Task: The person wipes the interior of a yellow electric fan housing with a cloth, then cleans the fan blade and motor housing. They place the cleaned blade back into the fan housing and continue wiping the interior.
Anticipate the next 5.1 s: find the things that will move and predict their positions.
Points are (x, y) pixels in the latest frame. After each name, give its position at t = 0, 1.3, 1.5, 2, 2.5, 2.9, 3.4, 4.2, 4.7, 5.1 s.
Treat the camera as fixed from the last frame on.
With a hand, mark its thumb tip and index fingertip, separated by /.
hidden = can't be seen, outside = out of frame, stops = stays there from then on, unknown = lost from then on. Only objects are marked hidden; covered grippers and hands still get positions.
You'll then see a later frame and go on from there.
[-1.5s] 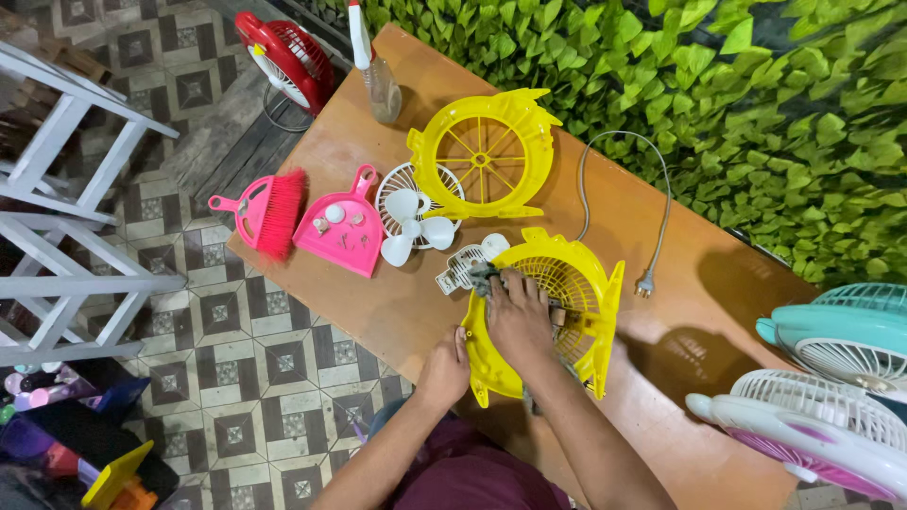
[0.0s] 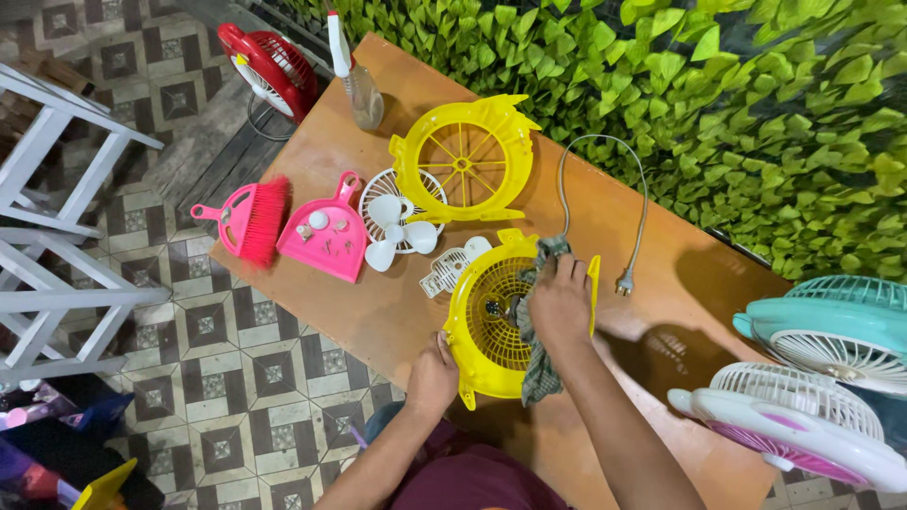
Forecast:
grey-green checked cloth: (539, 315) (575, 317) (611, 308) (639, 317) (584, 274) (655, 265) (570, 339) (580, 331) (593, 348) (582, 337)
left hand: (443, 336)/(447, 340) (461, 325)/(464, 338) (460, 328)/(463, 341) (474, 341)/(472, 340) (473, 344)/(469, 348) (473, 341)/(471, 342) (471, 341)/(470, 343) (472, 343)/(469, 341) stops
right hand: (547, 284)/(553, 270) (579, 334)/(594, 302) (617, 321)/(630, 303) (638, 324)/(672, 311) (570, 287)/(596, 283) (631, 291)/(672, 259) (572, 360)/(569, 334) (574, 361)/(585, 343) (590, 387)/(595, 351) (574, 381)/(585, 338)

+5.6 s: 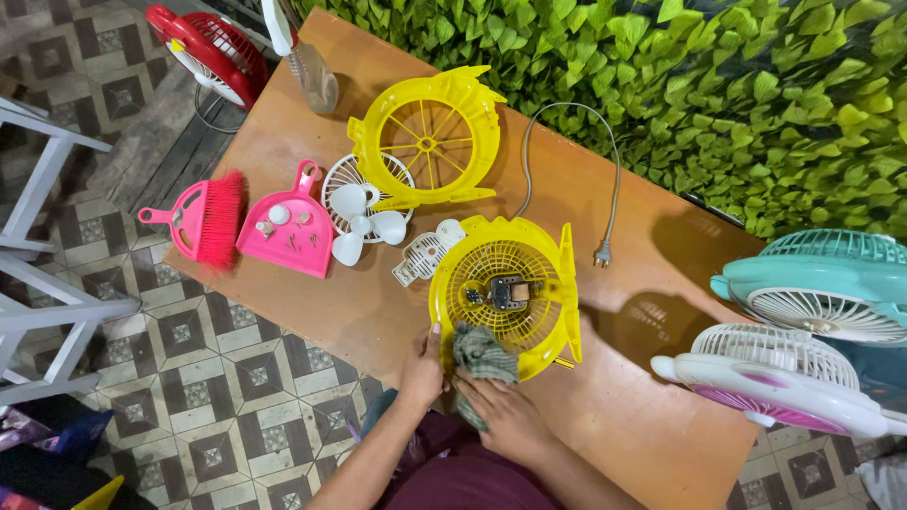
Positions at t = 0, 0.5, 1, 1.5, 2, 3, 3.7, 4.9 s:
grey-green checked cloth: (482, 363) (497, 363) (459, 350) (515, 391) (609, 382) (609, 382) (603, 389) (423, 305)
yellow fan housing with motor and cord: (503, 299) (506, 302) (510, 303) (508, 304) (503, 308) (498, 305) (498, 314) (504, 320)
left hand: (435, 329)/(451, 336) (438, 336)/(453, 346) (423, 336)/(459, 340) (440, 344)/(463, 360) (445, 349)/(454, 349) (417, 341)/(455, 360) (431, 346)/(436, 350) (419, 345)/(441, 358)
right hand: (485, 425)/(460, 374) (495, 400)/(492, 360) (463, 387)/(453, 350) (541, 414)/(539, 377) (539, 353)/(541, 342) (461, 347)/(471, 347) (589, 386)/(629, 358) (442, 322)/(437, 294)

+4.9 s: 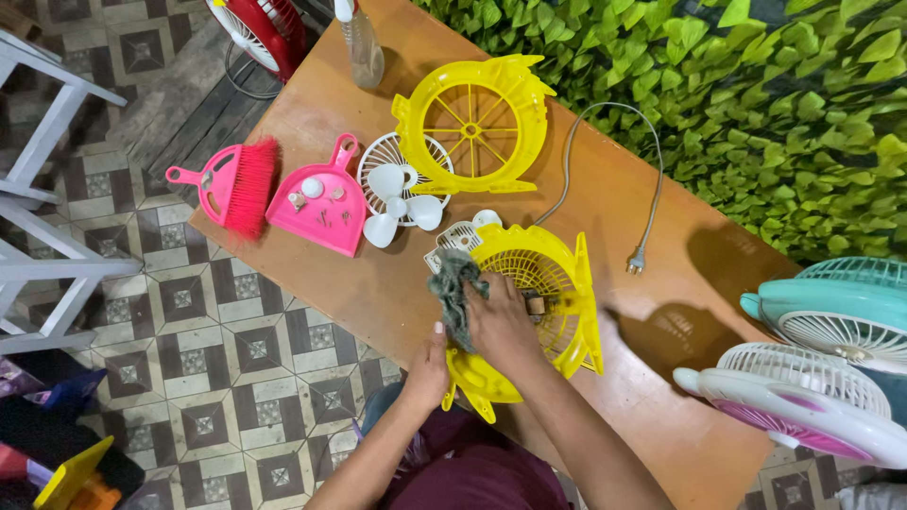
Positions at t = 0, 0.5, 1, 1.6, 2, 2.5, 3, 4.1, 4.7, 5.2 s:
grey-green checked cloth: (455, 290) (663, 362) (646, 386) (646, 386) (646, 386) (646, 386) (636, 381) (535, 304) (508, 302) (508, 290)
white slotted plastic motor cover: (459, 241) (459, 241) (459, 241) (459, 241) (459, 241) (459, 241) (429, 246) (520, 322) (493, 299) (474, 314)
left hand: (439, 330)/(459, 345) (450, 333)/(442, 317) (445, 330)/(446, 328) (441, 301)/(440, 298) (378, 309)/(377, 312) (407, 294)/(391, 264) (405, 279)/(395, 240) (476, 310)/(489, 289) (462, 289)/(497, 282) (462, 275)/(497, 275)
right hand: (471, 309)/(467, 280) (666, 363)/(684, 347) (600, 358)/(605, 348) (586, 376)/(595, 366) (583, 372)/(600, 362) (587, 372)/(602, 364) (616, 400)/(651, 400) (545, 302)/(536, 293) (499, 316)/(524, 290) (513, 303)/(531, 284)

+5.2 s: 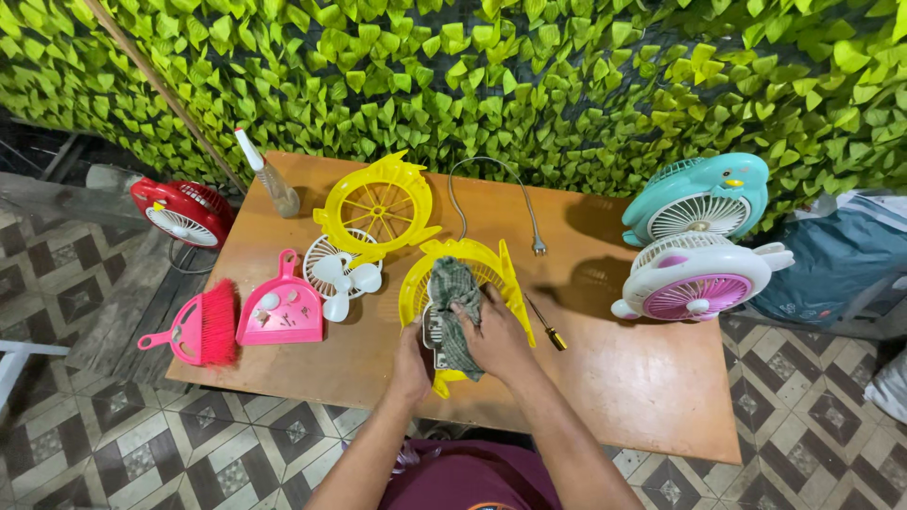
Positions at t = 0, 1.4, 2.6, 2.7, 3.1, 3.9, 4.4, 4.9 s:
grey-green checked cloth: (455, 309) (443, 339) (430, 337) (443, 341) (441, 358) (425, 317) (424, 342) (420, 345)
white slotted plastic motor cover: (435, 333) (442, 314) (425, 308) (418, 313) (398, 316) (446, 337) (443, 315) (426, 337)
left hand: (417, 316)/(444, 306) (414, 318)/(444, 328) (395, 308)/(434, 311) (389, 314)/(426, 306) (367, 311)/(410, 305) (430, 314)/(429, 323) (392, 316)/(408, 307) (390, 336)/(414, 327)
right hand: (458, 310)/(469, 296) (449, 357)/(456, 347) (438, 367)/(435, 359) (460, 339)/(456, 315) (460, 338)/(450, 320) (448, 317)/(444, 299) (471, 300)/(473, 300) (459, 315)/(466, 310)

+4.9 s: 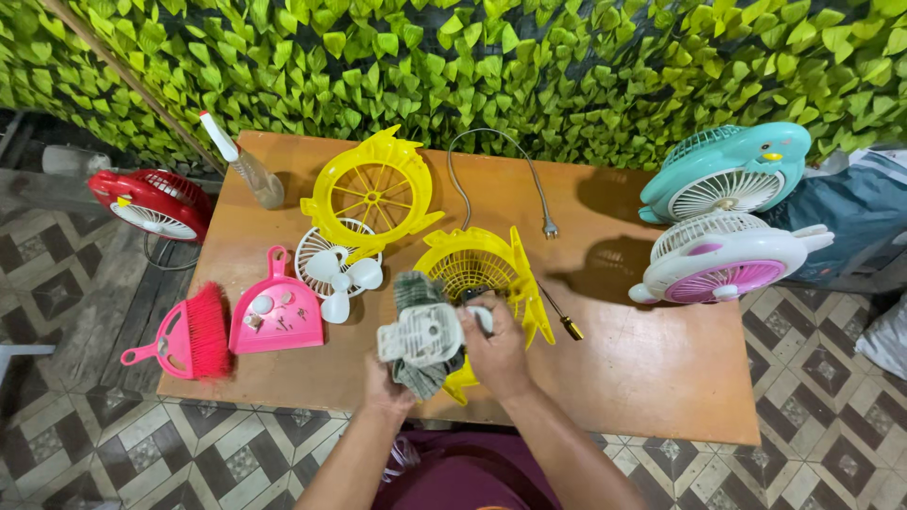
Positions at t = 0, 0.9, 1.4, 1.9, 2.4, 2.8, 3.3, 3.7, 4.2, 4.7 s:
grey-green checked cloth: (421, 340) (399, 311) (381, 328) (406, 309) (417, 343) (396, 330) (416, 328) (405, 328) (427, 344) (483, 342)
white slotted plastic motor cover: (428, 334) (412, 365) (427, 329) (425, 351) (468, 318) (481, 320) (446, 349) (434, 348) (397, 334) (407, 336)
left hand: (388, 332)/(413, 321) (382, 330)/(410, 307) (363, 318)/(393, 290) (410, 338)/(405, 310) (411, 342)/(419, 324) (395, 337)/(410, 331) (413, 356)/(422, 341) (419, 358)/(429, 347) (385, 350)/(377, 321) (397, 350)/(394, 327)
right hand: (462, 312)/(470, 305) (447, 343)/(456, 325) (463, 322)/(468, 322) (458, 337)/(475, 295) (494, 302)/(485, 293) (504, 302)/(486, 302) (462, 326)/(458, 321) (473, 329)/(439, 314) (457, 346)/(452, 325) (478, 336)/(485, 313)

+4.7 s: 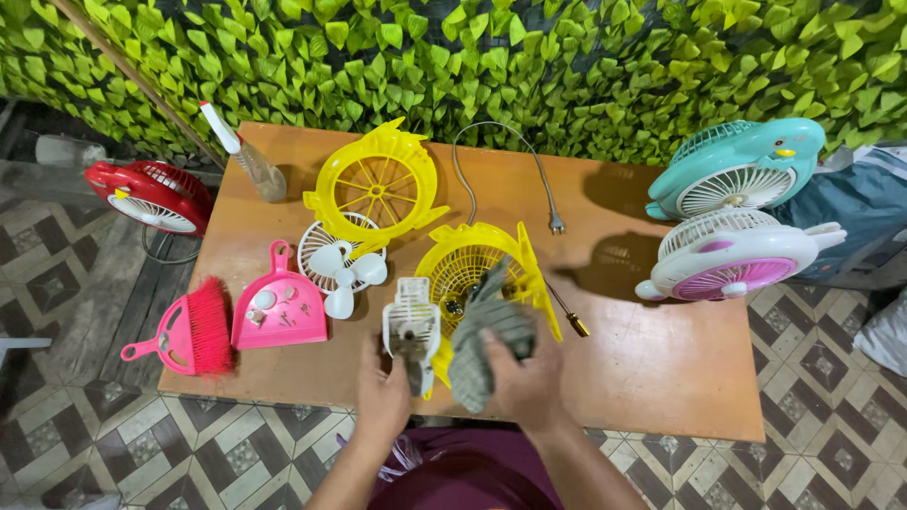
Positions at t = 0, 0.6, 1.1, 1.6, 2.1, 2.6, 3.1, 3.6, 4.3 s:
grey-green checked cloth: (490, 337) (479, 333) (466, 349) (454, 349) (492, 355) (557, 324) (571, 379) (561, 378) (561, 378)
white slotted plastic motor cover: (411, 330) (436, 339) (435, 343) (426, 345) (442, 339) (421, 349) (403, 338) (477, 323) (475, 291)
left hand: (401, 345)/(398, 320) (418, 370)/(411, 337) (417, 374)/(412, 335) (413, 360)/(413, 331) (408, 350)/(423, 334) (384, 346)/(402, 333) (372, 336)/(391, 337) (473, 356)/(465, 312) (374, 333)/(383, 327)
right hand: (485, 331)/(492, 308) (474, 353)/(485, 324) (463, 346)/(471, 331) (444, 388)/(438, 348) (442, 407)/(445, 380) (569, 325)/(579, 327) (549, 359)/(558, 358) (539, 340)/(549, 290) (492, 314)/(482, 267)

